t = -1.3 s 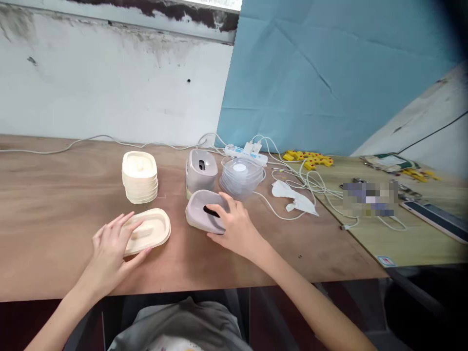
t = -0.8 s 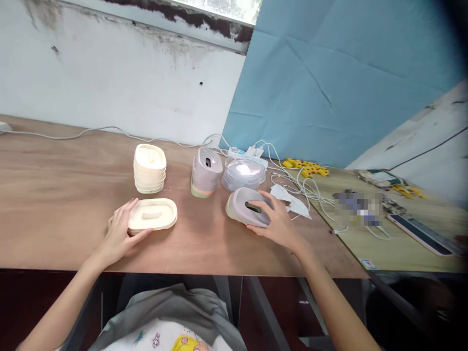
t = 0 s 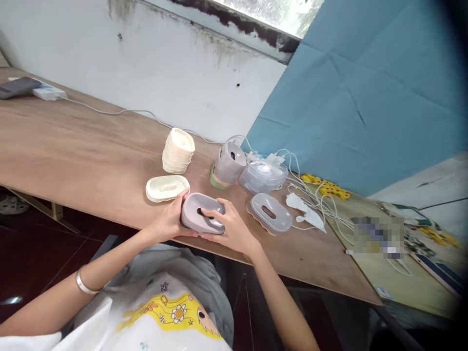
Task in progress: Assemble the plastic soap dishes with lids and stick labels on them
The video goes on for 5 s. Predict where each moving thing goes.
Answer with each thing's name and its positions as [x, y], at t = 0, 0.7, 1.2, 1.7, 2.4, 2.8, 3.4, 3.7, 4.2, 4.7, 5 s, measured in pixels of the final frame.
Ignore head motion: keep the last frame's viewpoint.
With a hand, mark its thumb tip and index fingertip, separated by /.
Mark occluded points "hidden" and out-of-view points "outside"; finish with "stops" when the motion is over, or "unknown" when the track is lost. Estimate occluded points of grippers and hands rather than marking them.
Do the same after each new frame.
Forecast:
green soap dish shell: hidden [199, 233] [154, 188] [158, 193] [167, 196] stops
purple soap dish shell: [203, 213] [171, 188] [230, 220] stops
left hand: [200, 235]/[192, 189] [188, 252]/[199, 209] [153, 200]/[148, 179] [156, 205]/[154, 185] [163, 204]/[160, 183] [160, 200]/[159, 184] [161, 200]/[159, 186] stops
right hand: [204, 235]/[203, 213] [180, 203]/[171, 188] [229, 241]/[233, 213] [267, 174]/[266, 177] [270, 179]/[263, 178] [269, 174]/[275, 161] [273, 170]/[274, 173] [272, 169]/[272, 174] [273, 167]/[265, 165] [258, 166]/[256, 167] [258, 167]/[258, 169]

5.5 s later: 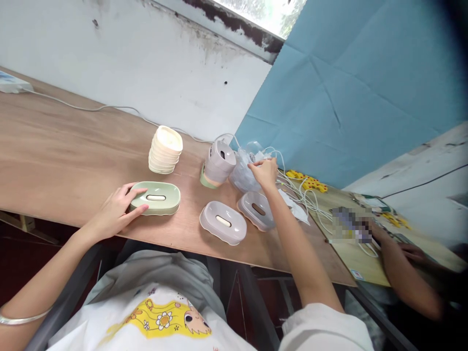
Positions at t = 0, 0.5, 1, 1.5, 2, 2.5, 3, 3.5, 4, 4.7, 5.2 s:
green soap dish shell: [156, 199] [156, 199] [156, 199] [156, 199] [156, 201] [157, 201] [164, 200] [169, 198] [132, 185] [129, 179] [129, 179]
purple soap dish shell: [223, 222] [223, 222] [223, 222] [223, 222] [225, 222] [223, 220] [225, 223] [224, 222] [214, 213] [169, 188] [169, 188]
cream soap dish tray: [169, 138] [169, 138] [169, 138] [169, 138] [169, 138] [169, 138] [169, 138] [169, 138] [169, 138] [170, 139] [186, 163]
clear lid with label: hidden hidden [243, 151] [195, 202] [158, 195] [155, 194] [163, 195] [167, 194] [128, 178] [119, 170] [119, 170]
clear lid with label: hidden hidden hidden [207, 204] [230, 214] [225, 215] [228, 217] [227, 217] [215, 206] [170, 180] [170, 180]
left hand: [147, 203]/[146, 191] [147, 204]/[147, 192] [170, 206]/[175, 181] [187, 211]/[204, 183] [160, 208]/[160, 179] [155, 209]/[155, 181] [161, 211]/[170, 188] [168, 208]/[174, 187] [116, 186]/[128, 175] [178, 153]/[173, 146] [178, 174]/[177, 174]
right hand: [250, 164]/[252, 166] [251, 163]/[251, 166] [245, 174]/[243, 175] [220, 198]/[220, 208] [232, 220]/[236, 204] [223, 229]/[229, 207] [226, 232]/[231, 210] [223, 239]/[231, 210] [216, 233]/[233, 204] [250, 221]/[255, 205] [259, 217]/[270, 205]

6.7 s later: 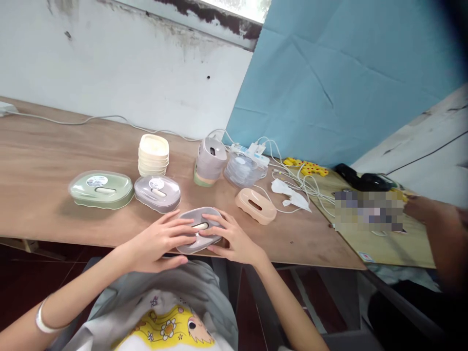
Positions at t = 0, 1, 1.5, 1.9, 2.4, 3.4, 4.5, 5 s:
purple soap dish shell: [199, 229] [194, 207] stops
pink soap dish shell: [256, 205] [253, 203] [203, 219] [191, 230] [186, 243] [184, 243] [176, 235] [177, 233]
cream soap dish tray: [154, 145] [167, 146] [179, 244] [175, 253] hidden hidden hidden hidden
clear lid with label: hidden hidden hidden hidden hidden hidden [239, 168] [247, 159]
left hand: [184, 254]/[198, 241] [171, 167]/[161, 149] [179, 257]/[178, 215] [173, 227]/[180, 212] [164, 248]/[185, 223] [168, 240]/[182, 228] [159, 228]/[174, 214] [152, 212]/[175, 214]
right hand: [208, 247]/[199, 234] [253, 210]/[260, 203] [216, 250]/[209, 230] [204, 243]/[196, 237] [192, 270]/[190, 255] [197, 252]/[191, 254] [243, 168]/[243, 162] [284, 165]/[284, 158]

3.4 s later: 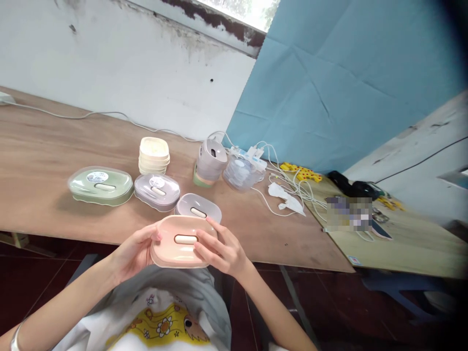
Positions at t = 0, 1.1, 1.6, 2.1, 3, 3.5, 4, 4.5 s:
pink soap dish shell: [184, 241] [177, 232] [177, 231] [179, 234] [173, 231] [173, 231] [174, 231] [167, 218]
clear lid with label: hidden [238, 170] [247, 161] [183, 226] [176, 223] [175, 221] [176, 221] [164, 208]
clear lid with label: hidden hidden hidden [234, 170] [234, 170] [234, 170] [240, 168] [210, 203]
left hand: [168, 237]/[182, 226] [159, 225]/[173, 213] [153, 209]/[175, 212] [159, 213]/[176, 213] [163, 213]/[174, 210] [162, 212]/[173, 208] [162, 214]/[172, 210] [149, 204]/[164, 202]
right hand: [196, 251]/[190, 252] [242, 170]/[242, 164] [283, 169]/[283, 162] [204, 205]/[203, 206] [190, 208]/[186, 206] [234, 180]/[228, 174] [253, 172]/[253, 171] [223, 205]/[222, 198]

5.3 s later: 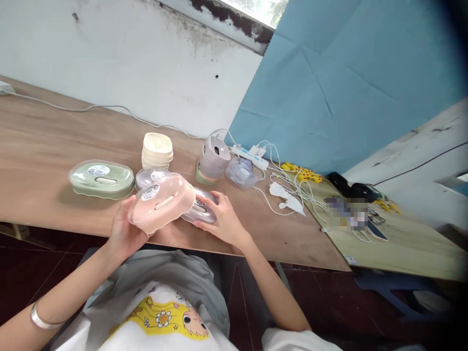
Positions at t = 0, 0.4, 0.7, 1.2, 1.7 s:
purple soap dish shell: [200, 208] [197, 207] [197, 207] [216, 218] [246, 208]
pink soap dish shell: [162, 204] [157, 202] [158, 202] [161, 203] [182, 230]
clear lid with label: [154, 194] [148, 192] [149, 193] [151, 194] [184, 222]
clear lid with label: [200, 202] [195, 200] [194, 200] [214, 210] [246, 203]
left hand: [142, 194]/[157, 190] [134, 197]/[152, 192] [133, 198]/[149, 193] [138, 196]/[152, 194] [175, 215]/[179, 207]
right hand: [195, 224]/[196, 198] [196, 224]/[198, 196] [192, 226]/[194, 197] [212, 239]/[215, 209] [239, 217]/[250, 202]

